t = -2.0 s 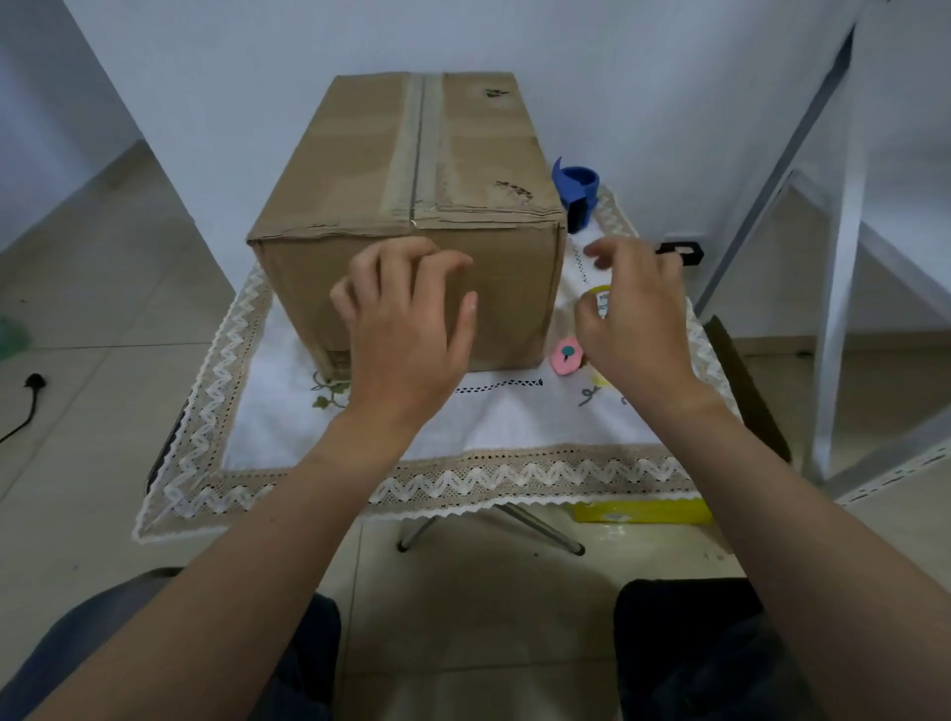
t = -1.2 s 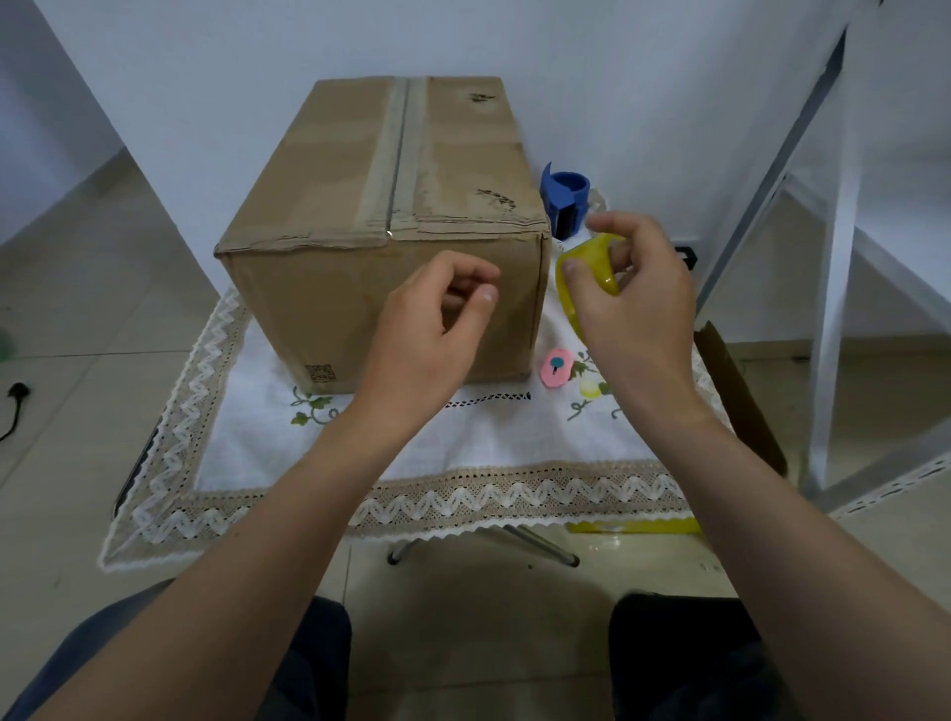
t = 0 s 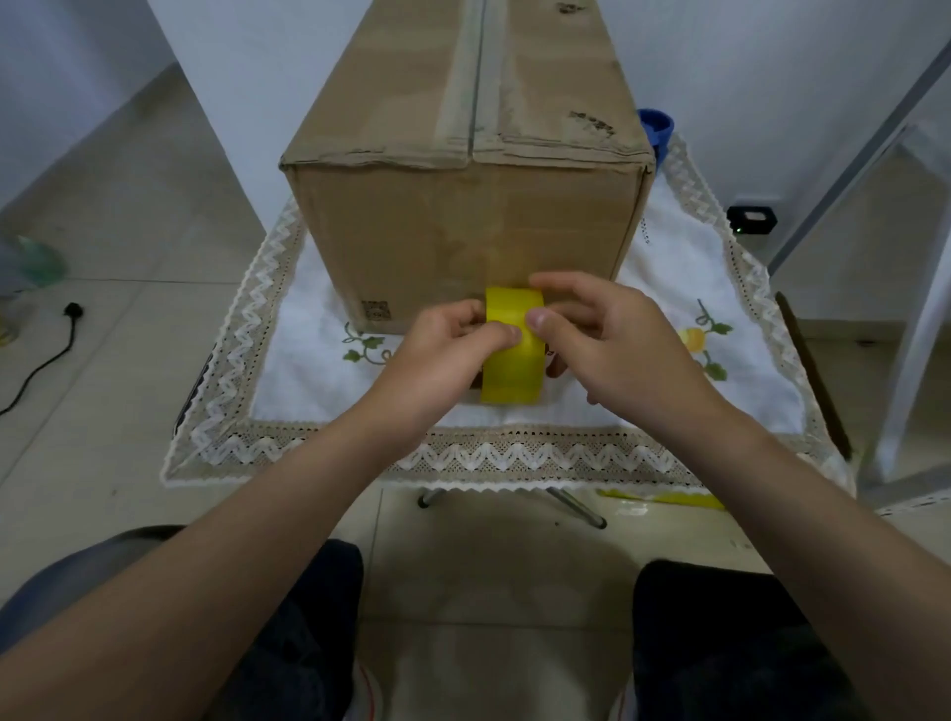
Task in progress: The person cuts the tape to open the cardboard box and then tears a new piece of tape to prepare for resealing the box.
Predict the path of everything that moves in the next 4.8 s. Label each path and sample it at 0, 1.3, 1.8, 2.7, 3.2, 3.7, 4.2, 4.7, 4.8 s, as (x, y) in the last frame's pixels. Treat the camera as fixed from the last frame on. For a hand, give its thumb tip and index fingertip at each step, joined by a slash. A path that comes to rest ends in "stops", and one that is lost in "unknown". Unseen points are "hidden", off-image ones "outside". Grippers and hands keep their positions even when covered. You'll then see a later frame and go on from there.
yellow tape roll: (513, 346) (519, 356) (517, 362) (508, 332) (495, 328) stops
left hand: (512, 324)/(527, 323) (537, 348)/(537, 354) (548, 377)/(512, 398) (547, 348)/(498, 373) (535, 345)/(486, 369) (536, 341)/(490, 368) (532, 361)/(489, 380) (527, 356)/(492, 372) (528, 354)/(490, 375)
right hand: (537, 312)/(531, 280) (556, 328)/(555, 319) (563, 343)/(565, 334) (556, 313)/(562, 310) (548, 314)/(554, 295) (540, 320)/(548, 305) (547, 316)/(548, 326) (557, 320)/(556, 330) (550, 311)/(554, 315)

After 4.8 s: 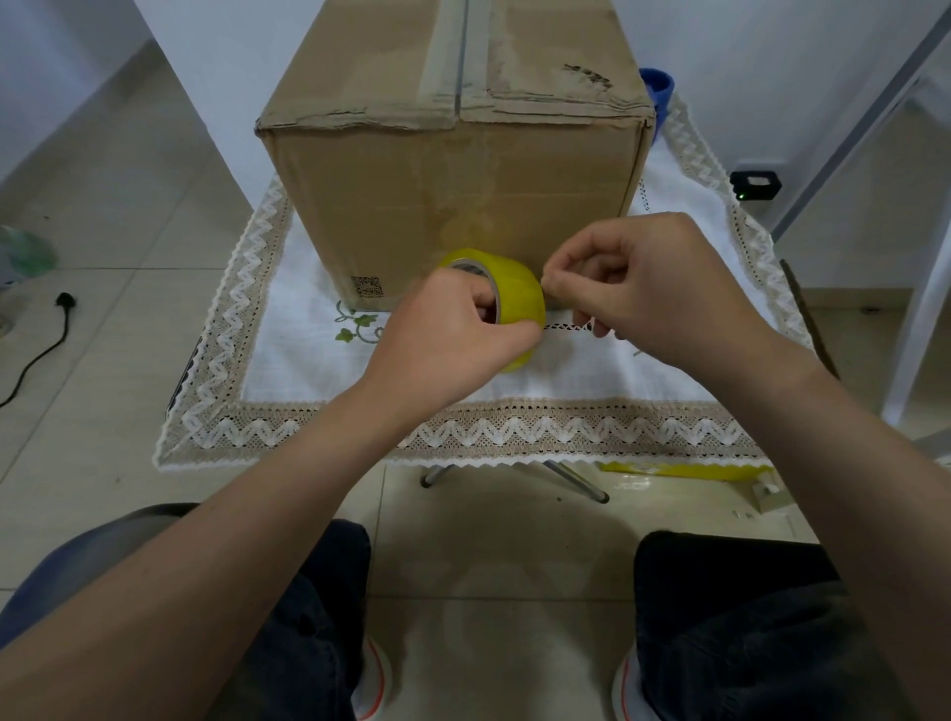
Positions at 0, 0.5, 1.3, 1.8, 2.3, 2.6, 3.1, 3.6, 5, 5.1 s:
yellow tape roll: (492, 305) (491, 305) (492, 304) (490, 302) (500, 312) (490, 315) (496, 319) (526, 327) (501, 321) (513, 323)
left hand: (524, 325)/(485, 348) (531, 338)/(487, 353) (530, 331)/(492, 353) (526, 328)/(490, 341) (534, 323)/(493, 344) (519, 304)/(476, 341) (528, 313)/(485, 345) (557, 317)/(545, 333) (519, 277)/(492, 325) (533, 282)/(504, 320)
right hand: (546, 280)/(551, 284) (545, 292)/(548, 302) (548, 287)/(558, 299) (545, 287)/(549, 299) (551, 296)/(556, 302) (534, 258)/(549, 253) (549, 267)/(535, 284) (546, 268)/(553, 290) (540, 238)/(541, 253) (544, 234)/(547, 250)

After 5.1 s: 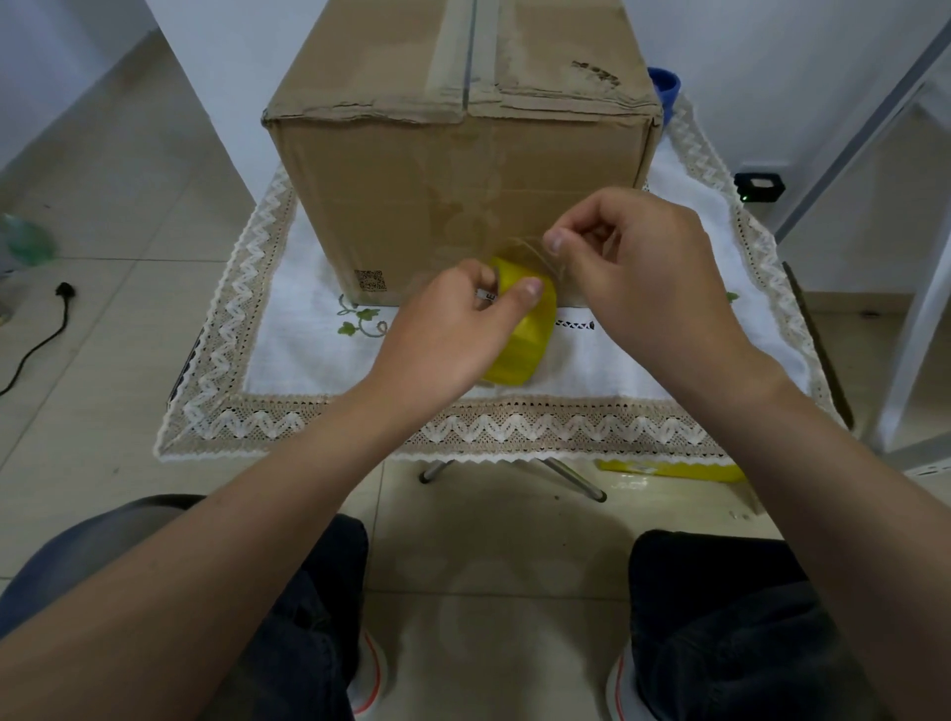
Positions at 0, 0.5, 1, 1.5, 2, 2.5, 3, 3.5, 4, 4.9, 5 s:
yellow tape roll: (517, 320) (537, 325) (531, 333) (517, 332) (520, 332) (517, 334) (514, 333) (520, 333) (517, 323) stops
left hand: (538, 278)/(508, 316) (542, 293)/(556, 327) (534, 290)/(556, 315) (534, 296)/(516, 315) (490, 247)/(506, 249) (503, 252)/(497, 240) (524, 282)/(524, 256) (520, 266)/(522, 267) (501, 255)/(506, 256) (504, 243)/(510, 249) (506, 244)/(513, 248)
right hand: (550, 231)/(553, 246) (547, 236)/(559, 237) (549, 229)/(561, 230) (538, 238)/(556, 241) (531, 254)/(543, 249) (525, 259)/(538, 254) (529, 253)/(542, 251) (531, 241)/(544, 240) (527, 255)/(528, 249) (567, 215)/(571, 262) (558, 223)/(553, 259)

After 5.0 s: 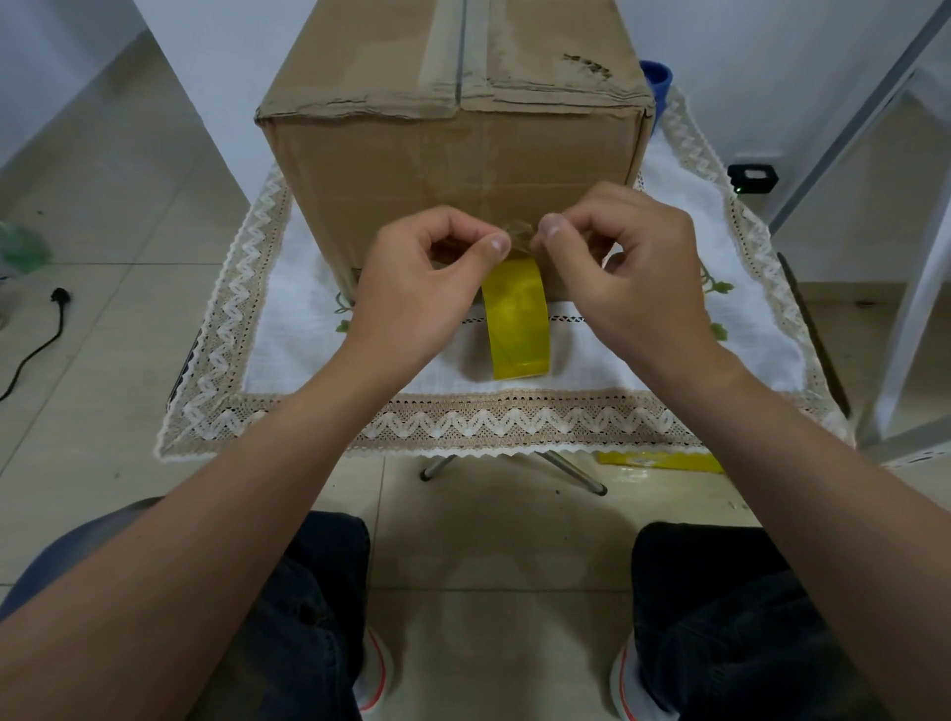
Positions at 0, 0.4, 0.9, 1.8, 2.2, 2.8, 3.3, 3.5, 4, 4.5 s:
left hand: (502, 238)/(508, 242) (506, 241)/(513, 238) (508, 247)/(512, 234) (518, 240)/(519, 226) (512, 240)/(513, 232) (466, 203)/(491, 216) (485, 233)/(513, 244) (501, 240)/(515, 239) (502, 247)/(502, 251) (498, 262)/(492, 304)
right hand: (552, 217)/(549, 253) (532, 241)/(519, 236) (521, 249)/(509, 235) (517, 269)/(515, 262) (520, 266)/(512, 245) (519, 256)/(522, 266) (525, 247)/(521, 248) (524, 244)/(523, 245) (517, 253)/(514, 248) (530, 243)/(526, 248)

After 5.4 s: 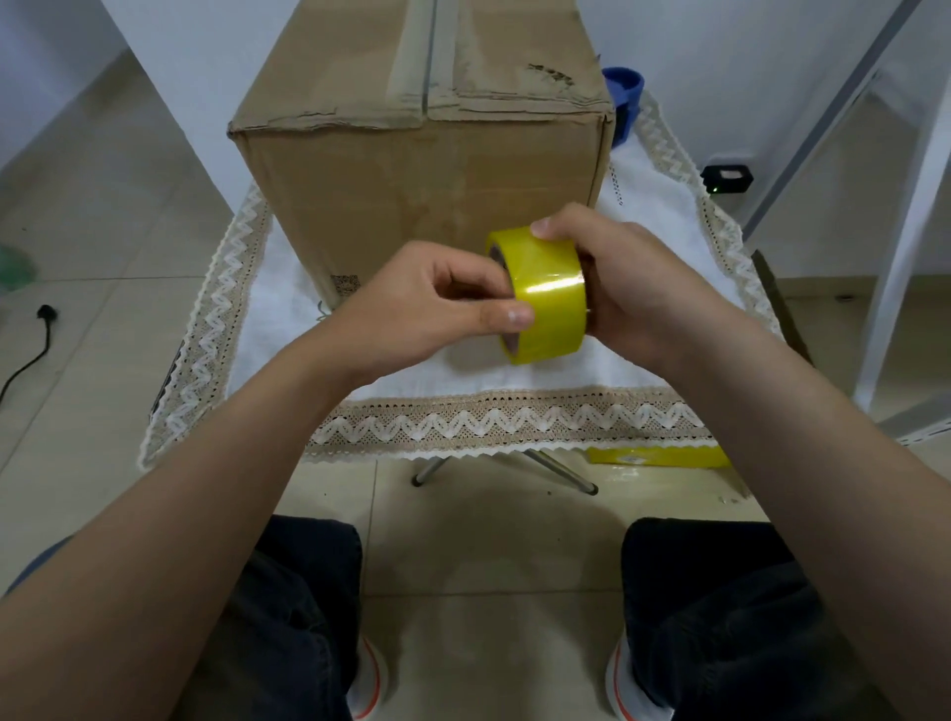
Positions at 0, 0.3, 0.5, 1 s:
yellow tape roll: (538, 294) (607, 271) (648, 252) (676, 242)
left hand: (523, 310)/(524, 321) (531, 217)/(558, 290) (544, 203)/(569, 268) (513, 178)/(550, 250)
right hand: (526, 232)/(518, 253) (580, 241)/(612, 260) (626, 246)/(658, 255) (656, 255)/(680, 264)

